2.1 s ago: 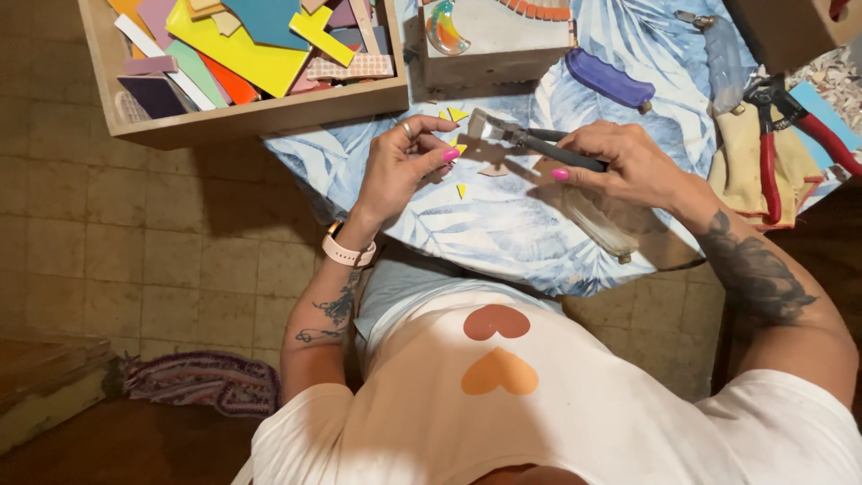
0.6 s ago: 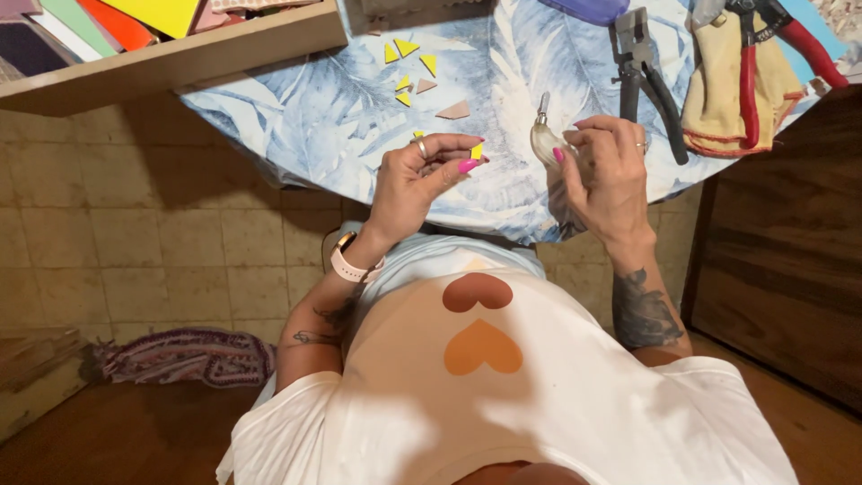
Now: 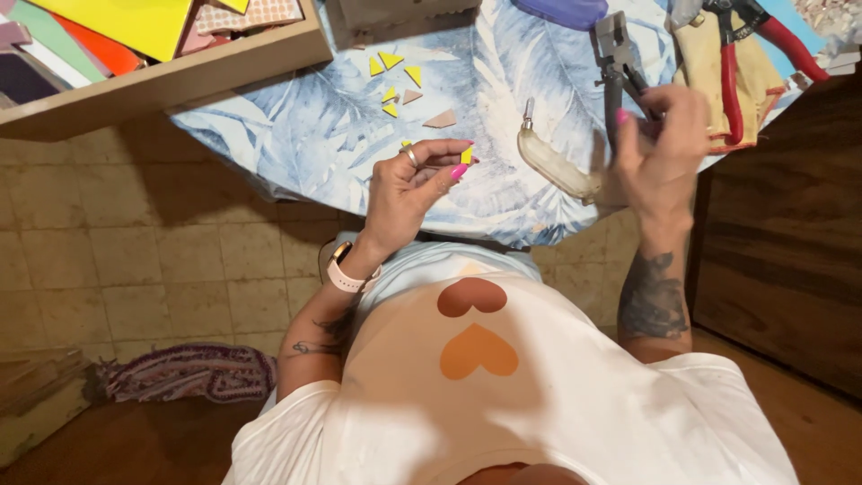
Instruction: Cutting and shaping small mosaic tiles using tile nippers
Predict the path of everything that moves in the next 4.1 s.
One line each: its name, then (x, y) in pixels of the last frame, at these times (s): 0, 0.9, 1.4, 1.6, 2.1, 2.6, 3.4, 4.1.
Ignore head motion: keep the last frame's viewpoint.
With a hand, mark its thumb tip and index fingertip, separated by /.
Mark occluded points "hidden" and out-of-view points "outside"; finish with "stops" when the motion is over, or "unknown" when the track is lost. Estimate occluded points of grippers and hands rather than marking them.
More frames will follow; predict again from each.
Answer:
red-handled tile nippers: (745, 38) (763, 28) (815, 10) outside (517, 53) (474, 51) (475, 70) (475, 71)
small yellow tile piece: (466, 156) (465, 129) (451, 127) (448, 124) (410, 113) (382, 80) (401, 77) (407, 78)
left hand: (463, 170)/(466, 147) (461, 143)/(458, 110) (444, 137)/(450, 117) (439, 132)/(446, 113) (407, 117)/(402, 96) (380, 87)/(372, 68) (394, 82)/(394, 71) (400, 83)/(402, 76)
right hand: (629, 107)/(647, 98) (747, 56)/(750, 68) unknown

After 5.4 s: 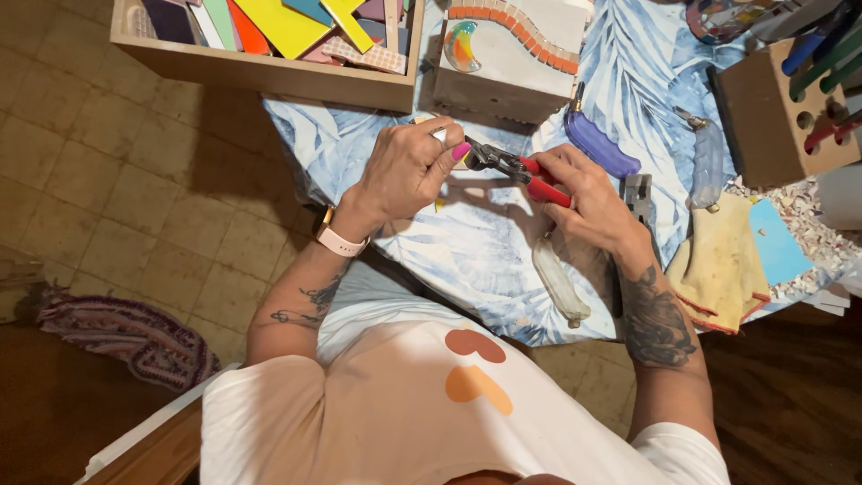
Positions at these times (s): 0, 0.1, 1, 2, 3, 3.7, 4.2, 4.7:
red-handled tile nippers: (517, 168) (517, 167) (520, 170) (513, 164) (513, 168) (510, 167) (510, 161) (591, 140)
left hand: (465, 144)/(448, 164) (463, 144)/(448, 165) (465, 139)/(449, 160) (455, 142)/(454, 153) (457, 147)/(457, 163) (453, 148)/(450, 165) (455, 148)/(450, 162) (485, 204)/(467, 195)
right hand: (540, 201)/(529, 161) (541, 200)/(529, 161) (538, 202)/(529, 165) (541, 204)/(531, 163) (538, 204)/(528, 165) (535, 201)/(528, 162) (533, 187)/(534, 162) (584, 160)/(572, 141)

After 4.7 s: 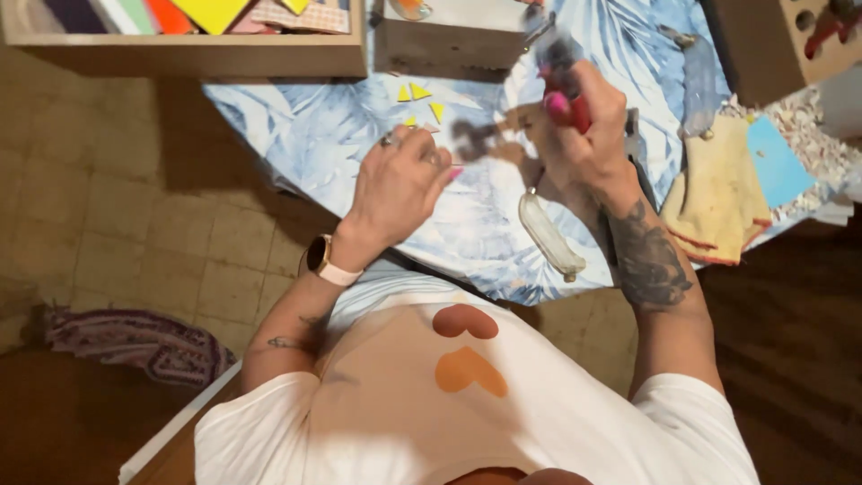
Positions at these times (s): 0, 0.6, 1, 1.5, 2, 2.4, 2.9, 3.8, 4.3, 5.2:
red-handled tile nippers: (563, 78) (653, 38) (650, 21) (625, 33) (626, 36) (620, 43) (619, 56) (599, 75) (578, 89) (565, 60)
small yellow tile piece: hidden hidden (453, 184) (453, 184) (453, 184) (453, 184) (453, 184) (459, 138) (480, 139) (506, 127)
left hand: (457, 167)/(437, 160) (504, 120)/(523, 115) (419, 122)/(418, 140) (365, 126)/(362, 123) (412, 138)/(412, 134) (387, 149)/(387, 133) (445, 190)/(437, 173) (451, 136)/(471, 134) (474, 127)/(494, 143) (503, 125)/(507, 116)
right hand: (557, 103)/(543, 82) (633, 46)/(607, 33) (621, 45)/(593, 35) (605, 47)/(578, 42) (604, 51)/(578, 41) (607, 47)/(579, 40) (605, 50)/(585, 54) (526, 139)/(530, 109) (509, 155)/(525, 123) (511, 132)/(515, 103)

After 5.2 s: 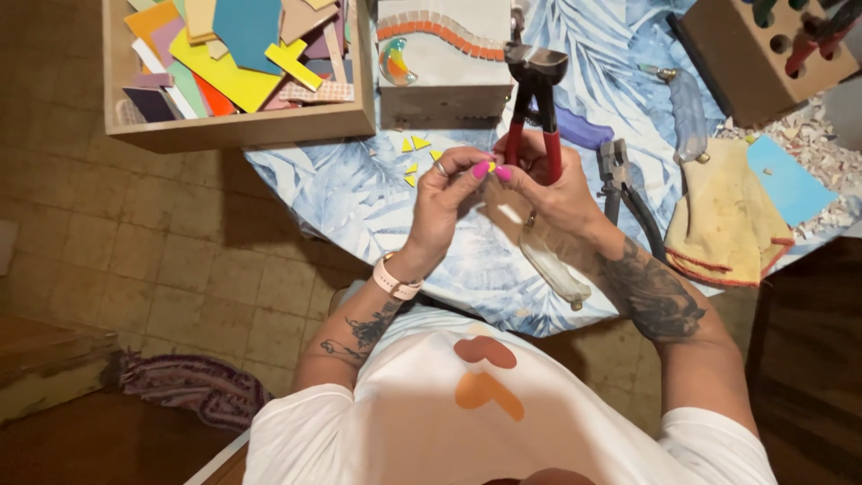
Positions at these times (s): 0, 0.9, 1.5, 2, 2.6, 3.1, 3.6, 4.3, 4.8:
red-handled tile nippers: (536, 105) (522, 124) (489, 144) (488, 151) (486, 152) (484, 154) (483, 160) stops
left hand: (486, 164)/(491, 157) (487, 172)/(477, 180) (420, 132)/(422, 151) (428, 142)/(417, 158) (420, 138)/(418, 157) (421, 142)/(419, 160) (412, 153)/(410, 170) (422, 155)/(420, 167) (417, 159)/(419, 171)
right hand: (496, 170)/(498, 145) (494, 173)/(497, 158) (518, 178)/(505, 142) (513, 181)/(501, 145) (513, 183)/(501, 147) (517, 182)/(501, 147) (514, 183)/(498, 149) (517, 191)/(501, 154) (517, 192)/(497, 154)

